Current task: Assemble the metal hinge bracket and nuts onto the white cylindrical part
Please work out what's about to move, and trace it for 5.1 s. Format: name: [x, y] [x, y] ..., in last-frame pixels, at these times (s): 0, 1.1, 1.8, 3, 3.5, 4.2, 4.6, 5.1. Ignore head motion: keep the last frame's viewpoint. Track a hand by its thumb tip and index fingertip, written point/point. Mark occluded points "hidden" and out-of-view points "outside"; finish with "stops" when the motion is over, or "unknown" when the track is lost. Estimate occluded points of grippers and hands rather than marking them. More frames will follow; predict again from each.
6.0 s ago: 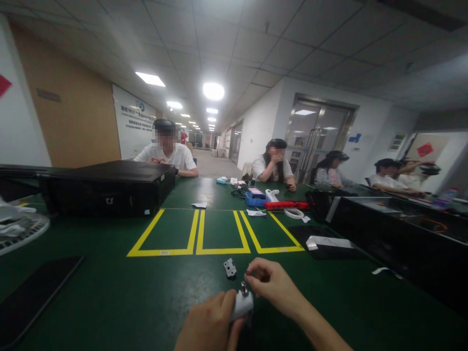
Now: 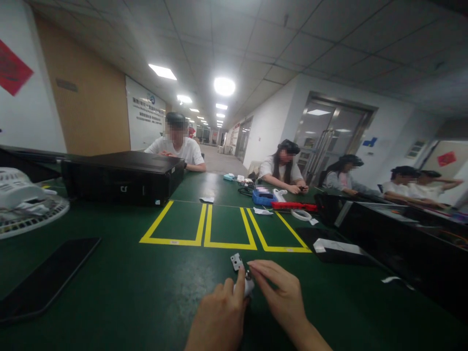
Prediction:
left hand: [236, 299]/[246, 270] [235, 297]/[245, 278] [235, 298]/[245, 272] [237, 300]/[247, 281] [237, 302]/[248, 277] [237, 301]/[246, 276] [235, 299]/[246, 278] [236, 303]/[249, 281]
right hand: [257, 270]/[248, 267] [252, 274]/[246, 274] [250, 275]/[248, 277] [249, 280]/[247, 282] [253, 283]/[253, 275] [254, 282]/[252, 278] [249, 278]/[248, 277] [251, 279]/[247, 287]

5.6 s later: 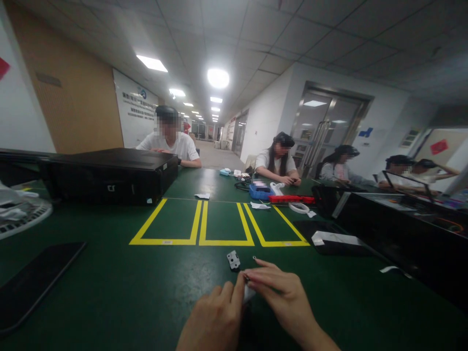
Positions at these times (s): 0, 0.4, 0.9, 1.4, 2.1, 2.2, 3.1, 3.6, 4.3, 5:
white cylindrical part with threaded stud: [249, 292] [247, 293] [247, 291] [246, 292] [258, 299] [254, 298] [253, 296] [251, 295] [250, 294] [253, 298]
shiny metal ring: hidden hidden [246, 278] hidden hidden hidden [255, 288] [255, 285] [254, 284] hidden
left hand: [231, 302]/[243, 279] [231, 302]/[243, 282] [232, 301]/[243, 276] [232, 301]/[242, 278] [240, 308]/[252, 286] [238, 307]/[251, 284] [234, 306]/[247, 281] [232, 304]/[245, 282] stops
right hand: [250, 281]/[243, 277] [257, 284]/[241, 279] [253, 283]/[244, 280] [248, 281]/[239, 276] [269, 297]/[263, 311] [266, 297]/[258, 309] [261, 275]/[253, 279] [253, 273]/[246, 276] [251, 272]/[245, 279] [253, 288]/[239, 280]

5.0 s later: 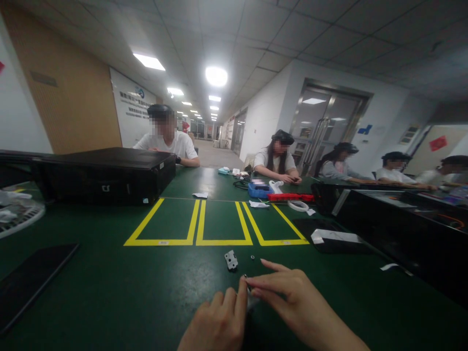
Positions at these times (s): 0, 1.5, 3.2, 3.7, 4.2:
white cylindrical part with threaded stud: [250, 299] [236, 288] stops
left hand: [229, 309]/[243, 286] [222, 302]/[232, 273] [226, 304]/[238, 272] [222, 301]/[238, 273] [223, 300]/[238, 272]
right hand: [249, 290]/[235, 282] [246, 279]/[245, 277] [263, 253]/[260, 251] [268, 267]/[263, 267] [274, 257]/[270, 256]

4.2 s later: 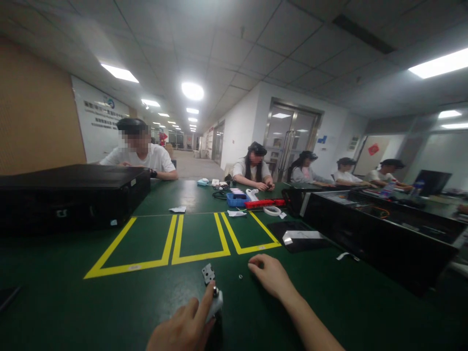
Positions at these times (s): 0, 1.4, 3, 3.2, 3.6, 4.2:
white cylindrical part with threaded stud: [215, 303] [220, 305] [220, 305] [235, 317] [234, 319] [234, 322]
small silver washer: [241, 277] [214, 288] hidden hidden hidden hidden
small metal nut: hidden hidden hidden [198, 309] [196, 315] [228, 295]
left hand: [199, 319]/[215, 286] [204, 324]/[220, 291] [205, 324]/[220, 286] [225, 343]/[230, 295] unknown
right hand: [250, 265]/[247, 264] [220, 285]/[217, 284] [231, 272]/[230, 273] [218, 280]/[214, 279] [200, 319]/[193, 316] [224, 298]/[223, 296]

